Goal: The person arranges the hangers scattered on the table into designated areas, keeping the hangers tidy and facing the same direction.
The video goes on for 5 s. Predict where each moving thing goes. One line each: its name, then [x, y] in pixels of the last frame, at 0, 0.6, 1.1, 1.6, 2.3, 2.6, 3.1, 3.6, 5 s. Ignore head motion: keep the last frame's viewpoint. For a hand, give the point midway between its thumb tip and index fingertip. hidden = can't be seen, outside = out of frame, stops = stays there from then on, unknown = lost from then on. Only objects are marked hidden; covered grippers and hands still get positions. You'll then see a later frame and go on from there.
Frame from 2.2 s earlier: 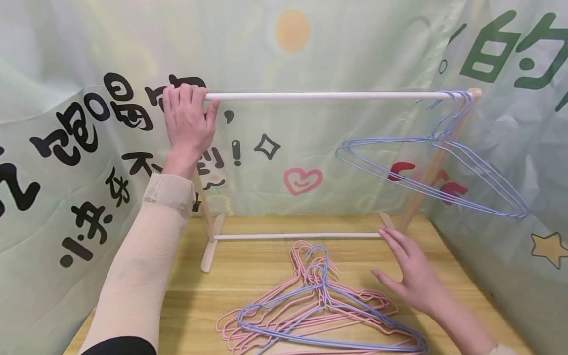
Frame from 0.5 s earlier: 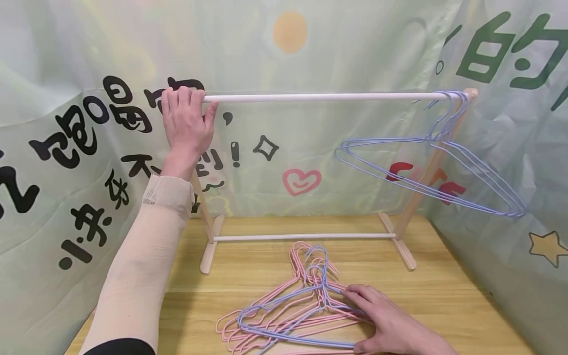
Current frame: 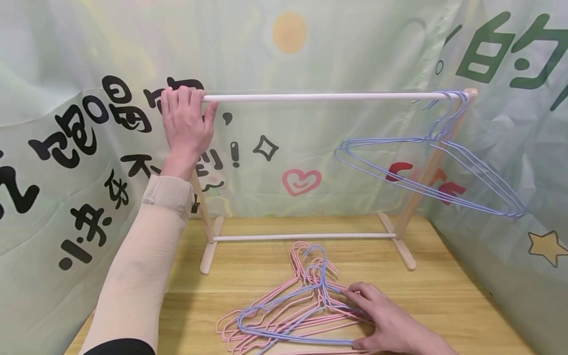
blue wire hanger: [325, 313] [324, 312] [325, 309] [329, 292] [346, 258] [360, 237] [380, 200] [405, 169] [413, 170]
right hand: [350, 320] [351, 322] [353, 317] [358, 302] [376, 267] [388, 249] [410, 215] [431, 181] [431, 179]

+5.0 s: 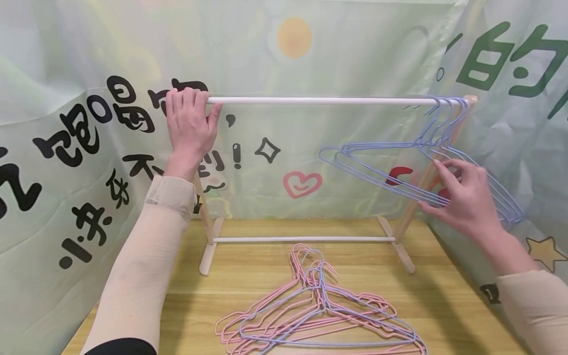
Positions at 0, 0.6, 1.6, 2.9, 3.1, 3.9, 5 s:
blue wire hanger: [326, 318] [326, 318] [326, 318] [326, 318] [325, 317] [326, 313] [340, 272]
right hand: [432, 183] [434, 184] [405, 223] [352, 312] [351, 316] [353, 316] [365, 279]

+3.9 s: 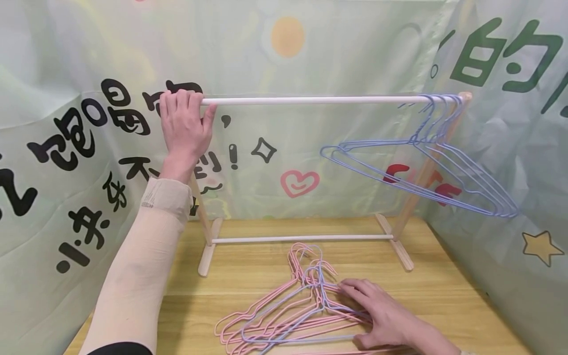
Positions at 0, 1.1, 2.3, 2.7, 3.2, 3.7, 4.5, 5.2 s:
blue wire hanger: [325, 312] [337, 270] [394, 176] [406, 159] [406, 160] [407, 171] stops
right hand: [352, 314] [364, 277] [420, 186] [428, 167] [426, 167] [422, 175] [422, 180] [407, 200]

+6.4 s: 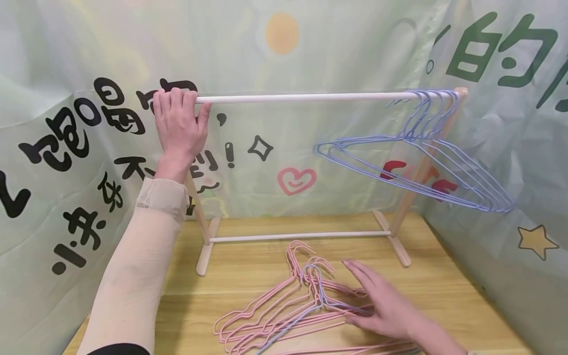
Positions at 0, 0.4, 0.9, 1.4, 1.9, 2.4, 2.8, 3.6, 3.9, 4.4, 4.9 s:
blue wire hanger: [327, 332] [327, 332] [327, 333] [326, 333] [326, 333] [325, 331] [326, 322] [332, 285] [339, 267] [355, 243] [383, 200]
right hand: [351, 292] [346, 319] [344, 328] [347, 331] [352, 333] [352, 331] [352, 325] [358, 290] [361, 273] [377, 249] [407, 209]

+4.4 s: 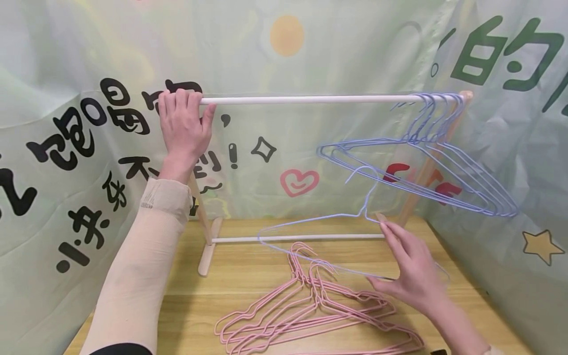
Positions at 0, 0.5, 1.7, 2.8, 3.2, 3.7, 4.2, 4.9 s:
blue wire hanger: [359, 246] [387, 203] [400, 159] [398, 171] stops
right hand: [381, 252] [411, 212] [420, 168] [412, 178] [416, 169] [480, 114] [471, 116] [464, 128]

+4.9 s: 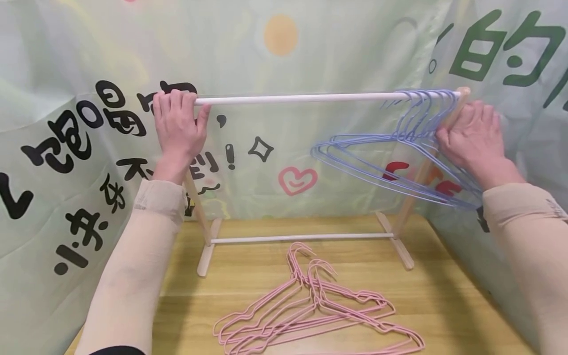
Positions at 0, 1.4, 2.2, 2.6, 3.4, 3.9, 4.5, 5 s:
pink wire hanger: [318, 325] [318, 325] [318, 325] [320, 332] [321, 334] [319, 326] [304, 289] [279, 248]
left hand: [203, 102] [256, 234] [295, 338] [298, 348] [291, 337] [287, 330] [269, 299] [241, 266]

